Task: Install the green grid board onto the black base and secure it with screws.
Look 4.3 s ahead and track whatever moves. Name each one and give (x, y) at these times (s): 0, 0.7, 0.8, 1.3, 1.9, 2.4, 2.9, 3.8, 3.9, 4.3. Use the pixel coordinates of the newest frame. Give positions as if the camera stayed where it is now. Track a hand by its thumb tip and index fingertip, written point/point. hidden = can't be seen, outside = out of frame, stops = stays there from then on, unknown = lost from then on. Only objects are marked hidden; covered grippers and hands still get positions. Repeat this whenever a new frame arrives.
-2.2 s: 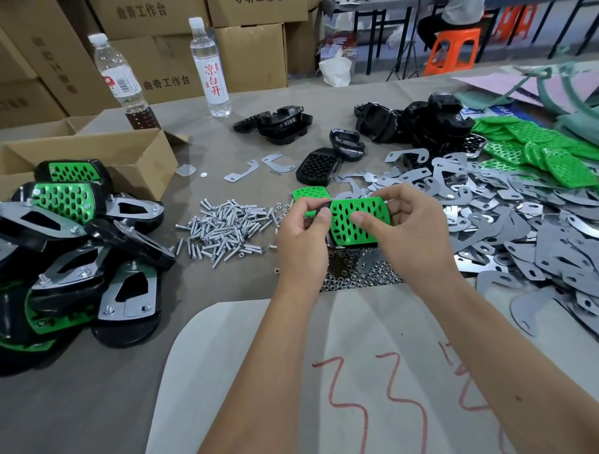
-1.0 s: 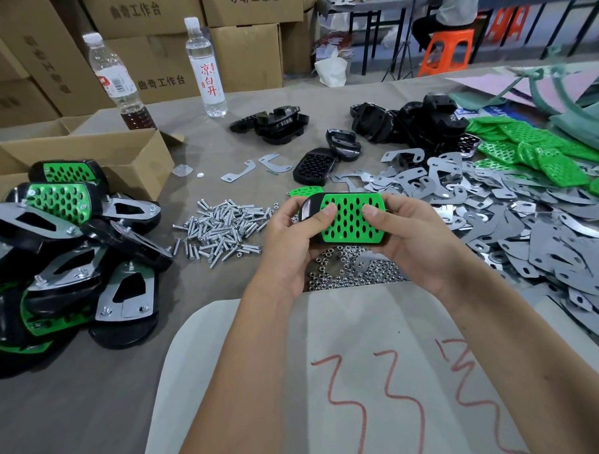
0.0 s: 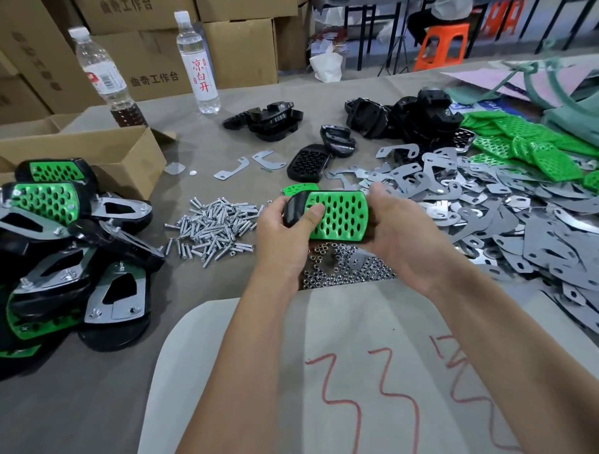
green perforated grid board: (337, 215) (354, 218) (353, 219) (352, 221) (342, 224) (347, 232) (343, 227) (341, 244) (341, 244) (348, 239)
black plastic base: (309, 212) (321, 217) (320, 218) (321, 221) (302, 213) (306, 217) (305, 213) (324, 274) stops
left hand: (324, 210)/(317, 204) (322, 198)/(335, 208) (319, 197)/(337, 207) (319, 195)/(339, 210) (325, 193)/(324, 200) (337, 201)/(336, 210) (331, 200)/(331, 206) (319, 187)/(331, 229) (318, 187)/(314, 240) (323, 175)/(348, 224)
right hand: (358, 191)/(337, 202) (354, 213)/(350, 206) (353, 211)/(347, 205) (352, 214)/(350, 206) (343, 218)/(335, 210) (344, 227)/(337, 224) (352, 220)/(338, 213) (339, 228)/(329, 215) (337, 226)/(328, 215) (344, 220)/(330, 209)

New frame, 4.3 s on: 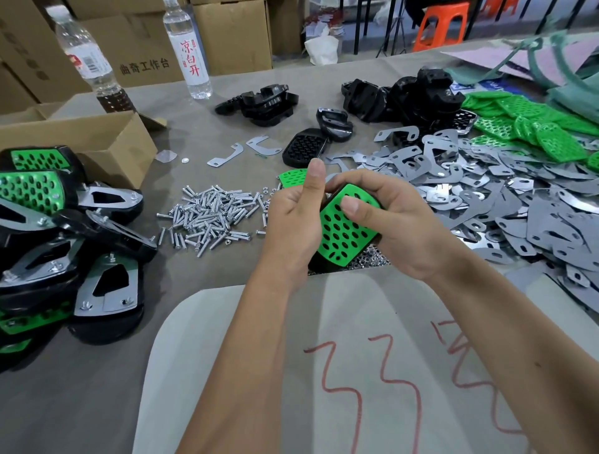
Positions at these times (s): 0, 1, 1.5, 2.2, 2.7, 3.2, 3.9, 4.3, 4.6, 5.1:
green perforated grid board: (346, 225) (345, 233) (348, 219) (351, 203) (349, 205) (337, 205) (338, 194) (330, 205) (318, 208) (314, 215)
black plastic base: (322, 259) (323, 261) (328, 252) (328, 227) (320, 215) (301, 202) (317, 171) (315, 176) (309, 178) (298, 184)
left hand: (319, 158)/(346, 209) (351, 198)/(343, 215) (355, 210)/(348, 212) (316, 176)/(346, 183) (306, 160)/(344, 177) (339, 191)/(332, 190) (318, 180)/(315, 188) (312, 178)/(312, 189) (304, 178)/(310, 193) (313, 180)/(312, 189)
right hand: (343, 204)/(327, 193) (354, 187)/(341, 205) (359, 188)/(348, 199) (368, 178)/(351, 187) (362, 190)/(337, 187) (351, 192)/(349, 192) (341, 210)/(337, 199) (345, 205)/(326, 198) (337, 222)/(317, 206) (334, 233)/(320, 217)

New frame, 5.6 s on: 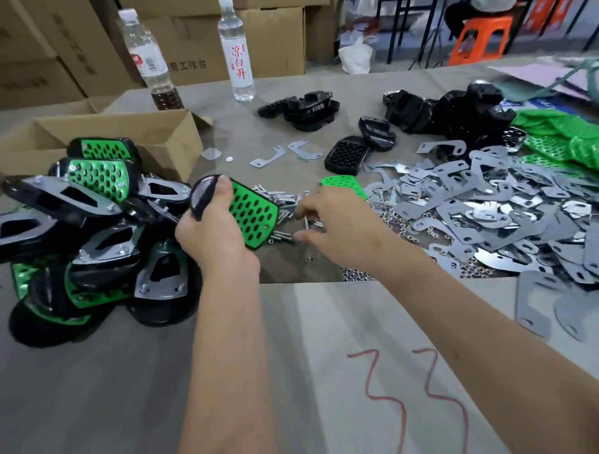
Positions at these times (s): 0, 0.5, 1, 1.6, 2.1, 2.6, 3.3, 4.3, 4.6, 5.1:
green perforated grid board: (250, 213) (281, 219) (362, 235) (385, 243) (399, 238) (388, 235) (392, 236) (420, 230) stops
black plastic base: (215, 197) (260, 198) (350, 204) (366, 209) (372, 204) (364, 199) (373, 210) (386, 204) stops
silver screw: (306, 223) (344, 216) (389, 208) (389, 214) (390, 200) hidden hidden hidden hidden hidden
silver screw: hidden hidden hidden hidden hidden hidden hidden (389, 193) (411, 214) hidden
left hand: (234, 178)/(228, 188) (271, 191)/(261, 198) (348, 203)/(357, 205) (370, 211)/(377, 214) (378, 197)/(366, 228) (361, 192)/(357, 214) (305, 210)/(293, 214) (376, 166)/(382, 209) (352, 229)/(326, 227) (334, 194)/(336, 204)
right hand: (295, 234)/(297, 218) (317, 237)/(321, 229) (394, 195)/(394, 188) (385, 202)/(395, 205) (393, 198)/(404, 207) (381, 204)/(392, 208) (389, 200)/(394, 207) (385, 202)/(390, 209) (419, 210)/(423, 212) (409, 235)/(413, 239)

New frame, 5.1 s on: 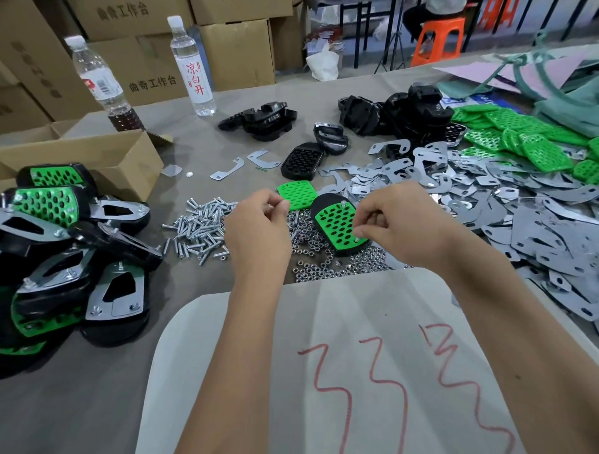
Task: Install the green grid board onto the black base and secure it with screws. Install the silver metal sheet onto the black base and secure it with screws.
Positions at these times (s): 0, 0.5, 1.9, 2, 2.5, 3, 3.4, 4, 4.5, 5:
green perforated grid board: (341, 226) (341, 226) (340, 206) (339, 208) (325, 203) (326, 188) hidden hidden hidden hidden
black plastic base: (329, 206) (329, 206) (322, 184) (322, 184) (303, 184) (334, 184) (303, 204) (326, 209) (313, 210) (306, 210)
silver screw: hidden hidden hidden hidden hidden hidden (282, 189) (304, 196) (290, 198) (282, 197)
silver screw: hidden hidden (356, 229) (357, 231) (341, 227) (326, 224) (316, 221) (337, 231) (323, 229) (316, 227)
silver screw: hidden (312, 212) hidden hidden hidden hidden (307, 179) (330, 186) (314, 185) (306, 186)
left hand: (284, 201)/(286, 210) (312, 211)/(310, 201) (312, 191)/(308, 195) (315, 193)/(310, 199) (297, 194)/(289, 196) (306, 173)/(314, 184) (296, 202)/(303, 190) (323, 214)/(322, 196) (310, 215)/(309, 198) (302, 217)/(301, 200)
right hand: (356, 233)/(358, 236) (349, 230)/(354, 238) (348, 195)/(354, 212) (349, 197)/(353, 213) (336, 220)/(331, 192) (339, 218)/(346, 187) (364, 189)/(366, 194) (381, 192)/(400, 205) (400, 213)/(395, 200) (395, 157)/(408, 158)

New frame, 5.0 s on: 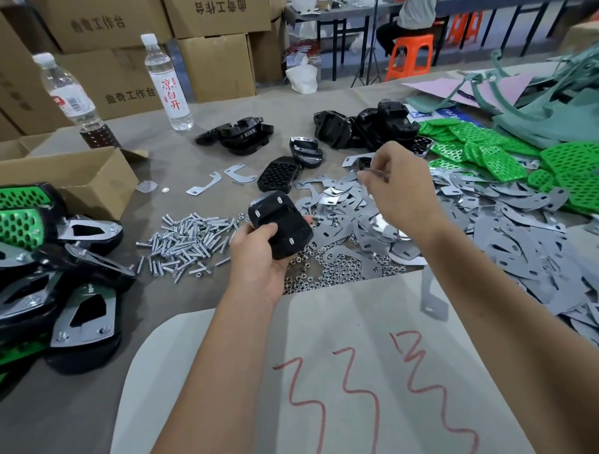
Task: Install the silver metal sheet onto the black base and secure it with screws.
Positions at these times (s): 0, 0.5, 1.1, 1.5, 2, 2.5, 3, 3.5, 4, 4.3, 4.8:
black plastic base: (281, 224) (275, 225) (286, 221) (281, 219) (283, 219) (289, 219) (291, 222) (290, 224) (294, 222) stops
silver screw: (256, 212) (255, 212) (271, 211) (266, 208) (271, 207) (274, 209) (276, 212) (283, 214) (283, 212) stops
silver screw: (291, 241) (287, 245) (294, 250) (296, 248) (298, 247) (304, 248) (304, 249) hidden hidden hidden hidden
silver screw: (280, 200) (280, 203) (294, 204) (290, 203) (294, 202) (298, 201) (299, 205) (307, 208) stops
curved silver metal sheet: (374, 172) (329, 216) (319, 216) (315, 215) (311, 211) (405, 188) hidden hidden hidden hidden hidden
curved silver metal sheet: hidden hidden hidden hidden hidden hidden (407, 185) (305, 226) stops
left hand: (277, 231)/(276, 214) (274, 231)/(271, 215) (285, 226)/(284, 212) (278, 225)/(276, 214) (278, 222)/(274, 214) (287, 226)/(284, 214) (288, 228)/(285, 215) (289, 228)/(286, 212) (292, 228)/(291, 208) (292, 228)/(291, 209) (297, 228)/(295, 212)
right hand: (364, 172)/(375, 172) (333, 203)/(337, 204) (328, 203)/(333, 204) (327, 203)/(326, 213) (311, 215)/(322, 210) (398, 198)/(402, 179) (403, 192)/(412, 203) (308, 219)/(310, 229) (308, 222)/(315, 235) (308, 219)/(317, 241) (310, 219)/(319, 243)

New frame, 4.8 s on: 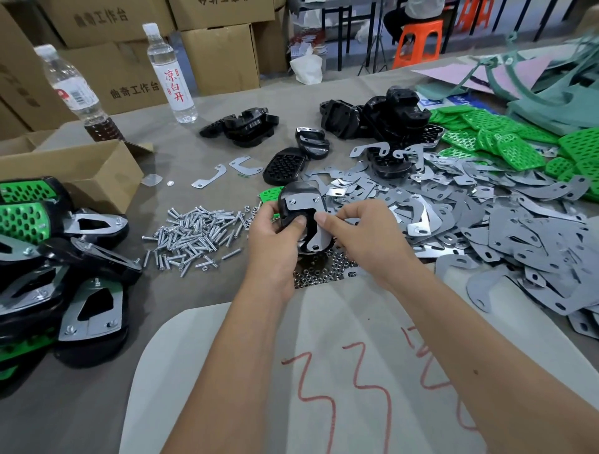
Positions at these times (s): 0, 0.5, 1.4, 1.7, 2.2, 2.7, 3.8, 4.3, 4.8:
black plastic base: (303, 217) (306, 213) (308, 222) (311, 223) (316, 220) (317, 206) (287, 218) (290, 224) (303, 224)
silver screw: (292, 201) (294, 197) (299, 201) (301, 204) (307, 200) (308, 197) hidden (273, 212) (288, 209)
silver screw: hidden (324, 240) (323, 243) (324, 245) (330, 246) (323, 242) (304, 247) (301, 255) (307, 259)
silver screw: (316, 199) (318, 191) (319, 203) (323, 204) (329, 200) (334, 193) (296, 196) (297, 204) (316, 205)
curved silver metal sheet: (314, 217) (320, 213) (321, 218) (323, 220) (329, 216) (332, 212) (303, 217) (305, 224) (317, 227)
curved silver metal sheet: hidden hidden hidden hidden hidden hidden (344, 207) (332, 201) (331, 197)
left hand: (304, 220)/(302, 204) (313, 225)/(308, 203) (319, 223)/(312, 205) (313, 222)/(311, 206) (318, 228)/(317, 205) (315, 209)/(319, 192) (289, 202)/(272, 214) (293, 207)/(275, 217) (306, 210)/(293, 210)
right hand: (318, 210)/(327, 236) (327, 203)/(337, 231) (323, 211)/(327, 231) (325, 212)/(330, 229) (328, 208)/(336, 227) (332, 206)/(328, 193) (345, 201)/(347, 189) (329, 207)/(338, 202) (325, 201)/(322, 203)

